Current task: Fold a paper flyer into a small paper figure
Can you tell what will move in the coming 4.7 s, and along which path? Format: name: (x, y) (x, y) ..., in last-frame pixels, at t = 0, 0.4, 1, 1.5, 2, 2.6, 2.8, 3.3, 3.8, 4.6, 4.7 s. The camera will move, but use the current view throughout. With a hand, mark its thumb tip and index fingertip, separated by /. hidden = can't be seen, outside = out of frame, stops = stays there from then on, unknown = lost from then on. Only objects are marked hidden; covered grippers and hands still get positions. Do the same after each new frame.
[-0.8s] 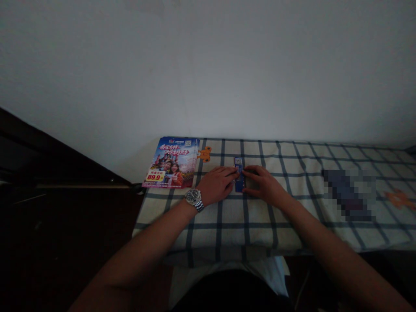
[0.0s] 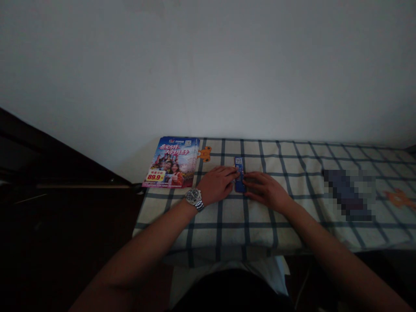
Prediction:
folded paper flyer: (239, 175) (239, 175) (239, 175) (239, 175) (234, 173) (232, 171) (233, 169) (234, 172) stops
left hand: (233, 184)/(241, 175) (233, 184)/(241, 175) (233, 184)/(241, 176) (236, 184)/(241, 176) (236, 184)/(237, 175) (234, 181)/(235, 172) (231, 178)/(232, 168) (229, 178)/(233, 171) stops
right hand: (247, 194)/(242, 185) (249, 201)/(243, 193) (251, 204)/(244, 197) (251, 197)/(244, 193) (246, 176)/(240, 171) (244, 176)/(238, 166) (244, 176)/(239, 168) (243, 177)/(239, 174) (241, 178)/(238, 174) stops

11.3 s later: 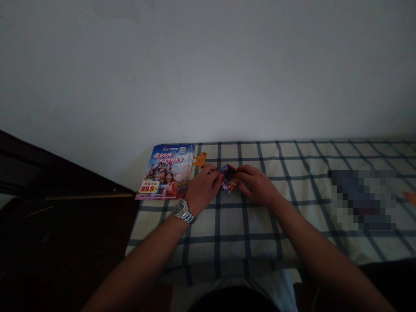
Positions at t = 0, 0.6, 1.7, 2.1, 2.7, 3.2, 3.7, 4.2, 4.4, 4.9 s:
left hand: (222, 176)/(222, 177) (221, 178)/(223, 173) (220, 179)/(223, 173) (219, 179)/(225, 175) (219, 185)/(226, 177) (218, 186)/(227, 179) (222, 179)/(226, 176) (223, 175)/(223, 178) stops
right hand: (237, 183)/(231, 179) (239, 179)/(239, 176) (242, 177)/(238, 173) (243, 178)/(237, 176) (241, 177)/(237, 178) (238, 179)/(236, 178) (240, 179)/(238, 177) (239, 181)/(238, 178) (239, 181)/(238, 176) (238, 179)/(235, 176)

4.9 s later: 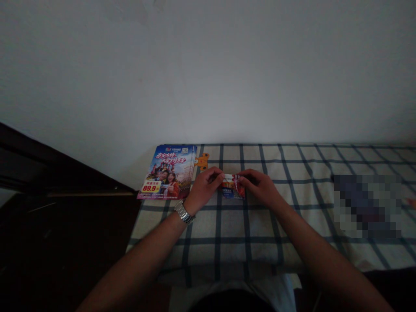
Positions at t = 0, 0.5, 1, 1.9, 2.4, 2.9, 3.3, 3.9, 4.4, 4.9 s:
folded paper flyer: (232, 185) (233, 187) (232, 190) (232, 194) (233, 194) (231, 193) (232, 192) (232, 195) stops
left hand: (224, 176)/(224, 179) (227, 178)/(227, 182) (229, 180)/(227, 185) (232, 183)/(231, 187) (231, 184)/(231, 188) (230, 182)/(229, 186) (228, 181)/(228, 185) (231, 183)/(229, 185) (230, 181)/(228, 184) (232, 185)/(231, 185)
right hand: (240, 180)/(237, 177) (240, 181)/(238, 179) (238, 183)/(236, 182) (236, 185)/(235, 186) (236, 185)/(235, 187) (237, 183)/(235, 186) (237, 184)/(234, 184) (236, 186)/(235, 186) (237, 184)/(238, 183) (235, 186)/(236, 186)

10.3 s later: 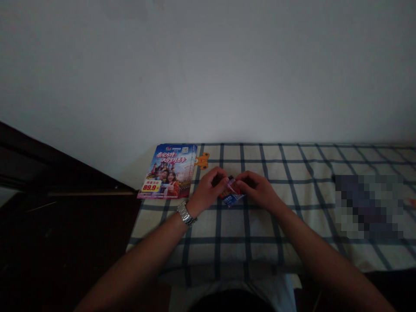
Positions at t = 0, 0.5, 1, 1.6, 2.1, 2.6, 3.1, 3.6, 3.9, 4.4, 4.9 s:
folded paper flyer: (232, 192) (234, 195) (232, 189) (232, 181) (234, 182) (232, 182) (232, 182) (232, 185) stops
left hand: (230, 180)/(227, 182) (233, 184)/(233, 183) (227, 179)/(225, 179) (225, 177)/(221, 176) (230, 182)/(226, 175) (229, 183)/(226, 176) (229, 180)/(225, 171) (231, 184)/(232, 177) stops
right hand: (237, 183)/(236, 183) (237, 186)/(236, 186) (243, 176)/(238, 175) (239, 180)/(242, 176) (239, 181)/(240, 177) (238, 182)/(237, 176) (239, 182)/(238, 176) (238, 186)/(238, 179) (238, 184)/(239, 179) (238, 183)/(240, 183) (239, 182)/(242, 184)

